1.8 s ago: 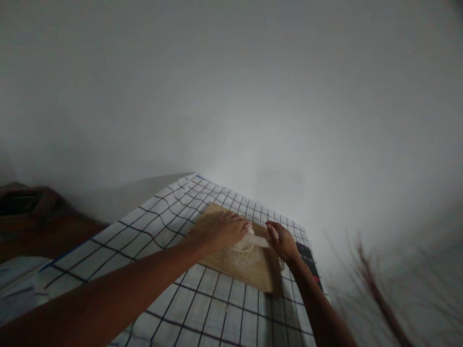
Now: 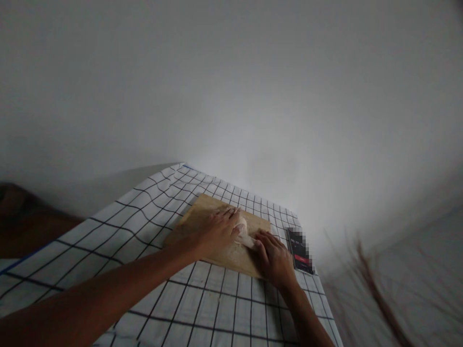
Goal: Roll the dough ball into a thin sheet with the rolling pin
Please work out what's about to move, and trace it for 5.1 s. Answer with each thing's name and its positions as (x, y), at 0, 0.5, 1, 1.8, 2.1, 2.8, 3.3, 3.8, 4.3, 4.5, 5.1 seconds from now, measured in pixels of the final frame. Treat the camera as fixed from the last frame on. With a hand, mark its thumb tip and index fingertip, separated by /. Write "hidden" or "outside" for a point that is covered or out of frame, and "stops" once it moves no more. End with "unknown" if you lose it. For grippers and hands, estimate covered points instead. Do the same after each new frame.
wooden rolling pin: (247, 241) (245, 237) (243, 248) (266, 202) (270, 199) (275, 202) (264, 208) (245, 223) (247, 233) (248, 233) (243, 241)
left hand: (240, 226)/(242, 212) (242, 221)/(244, 208) (237, 249)/(240, 221) (233, 229)/(238, 218) (242, 221)/(245, 207) (242, 229)/(245, 214) (239, 225)/(243, 213) (234, 200)/(237, 200) (247, 210)/(248, 211) (250, 208)/(252, 210) (244, 217)/(249, 212)
right hand: (259, 243)/(254, 237) (264, 238)/(256, 233) (251, 257)/(254, 247) (262, 211)/(260, 219) (268, 215)/(264, 220) (277, 213)/(273, 226) (277, 214)/(274, 234) (256, 231)/(260, 246) (257, 238)/(261, 254) (258, 237)/(263, 253) (249, 249)/(258, 254)

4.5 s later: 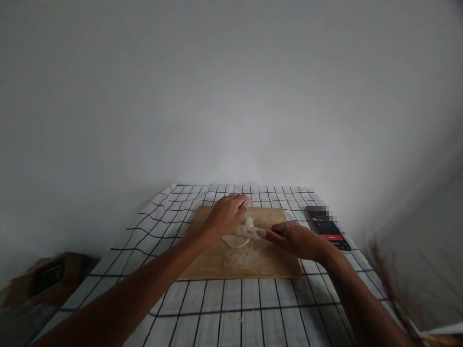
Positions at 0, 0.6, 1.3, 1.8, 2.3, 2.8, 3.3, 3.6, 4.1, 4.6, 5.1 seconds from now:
wooden rolling pin: (254, 232) (254, 242) (258, 232) (261, 243) (261, 221) (262, 234) (259, 230) (260, 222) (260, 237) (251, 222) (252, 225)
pale flattened dough: (238, 232) (240, 230) (243, 228) (241, 229) (242, 228) (242, 229) (241, 228) (243, 227) (241, 230) (243, 227) (244, 224)
left hand: (248, 204)/(253, 205) (247, 216)/(252, 208) (248, 212)/(250, 202) (243, 225)/(250, 218) (242, 214)/(245, 207) (246, 220)/(248, 210) (241, 225)/(246, 212) (244, 213)/(248, 205) (243, 226)/(248, 213) (238, 214)/(242, 205) (242, 211)/(244, 204)
right hand: (264, 234)/(278, 249) (261, 249)/(275, 250) (267, 230)/(271, 216) (274, 257)/(274, 245) (273, 208)/(282, 217) (284, 235)/(275, 227) (277, 233)/(276, 224) (279, 212)/(277, 213) (278, 247)/(281, 240) (261, 212)/(263, 211) (265, 217)/(259, 213)

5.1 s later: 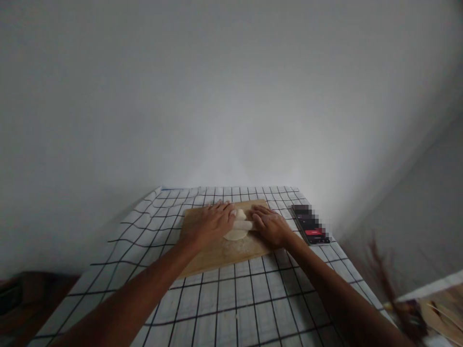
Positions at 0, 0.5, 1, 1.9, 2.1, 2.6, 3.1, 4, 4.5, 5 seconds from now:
wooden rolling pin: (242, 226) (240, 233) (239, 221) (239, 243) (239, 238) (239, 213) (243, 218) (244, 220) (240, 214) (245, 227)
left hand: (232, 213)/(234, 205) (228, 226)/(232, 213) (227, 217)/(229, 210) (227, 240)/(232, 221) (226, 235)/(231, 218) (225, 212)/(227, 205) (229, 214)/(233, 204) (232, 224)/(236, 211) (229, 210)/(230, 203) (233, 227)/(236, 213)
right hand: (254, 217)/(249, 214) (251, 235)/(247, 228) (247, 203)/(245, 201) (249, 250)/(247, 241) (248, 244)/(254, 241) (247, 201)/(253, 209) (256, 206)/(250, 202) (255, 206)/(250, 205) (250, 203)/(248, 203) (260, 222)/(256, 218)

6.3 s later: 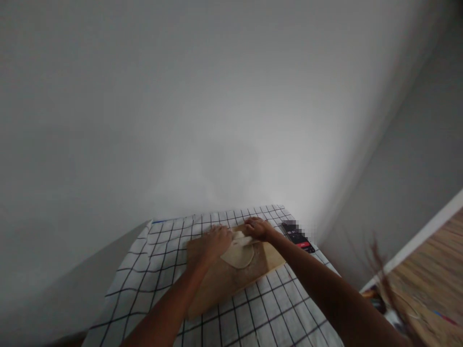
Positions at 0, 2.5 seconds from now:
wooden rolling pin: (240, 242) (237, 256)
left hand: (229, 235)/(230, 235) (223, 254)/(226, 237)

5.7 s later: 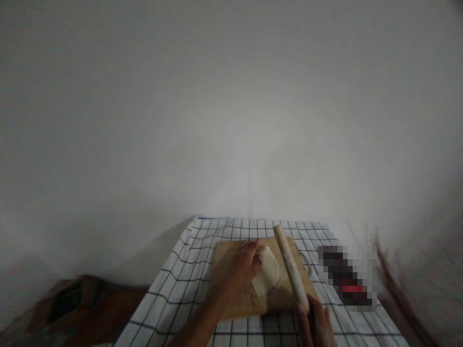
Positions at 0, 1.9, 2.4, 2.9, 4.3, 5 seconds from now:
wooden rolling pin: (293, 273) (296, 226) (296, 228) (300, 230) (275, 267) (275, 258)
right hand: (304, 304)/(301, 294) (300, 245)/(296, 250) (299, 246)/(296, 252) (298, 247)/(295, 249) (291, 259)/(285, 252) (286, 240)/(286, 243)

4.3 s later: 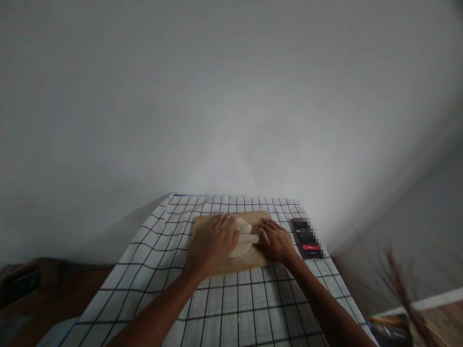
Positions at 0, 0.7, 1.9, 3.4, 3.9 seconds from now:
left hand: (237, 229)/(239, 218) (233, 224)/(235, 215) (237, 228)/(238, 218) (235, 224)/(237, 216) (238, 242)/(242, 228)
right hand: (261, 231)/(257, 226) (259, 215)/(259, 218) (263, 223)/(261, 223) (261, 216)/(260, 215) (268, 238)/(262, 230)

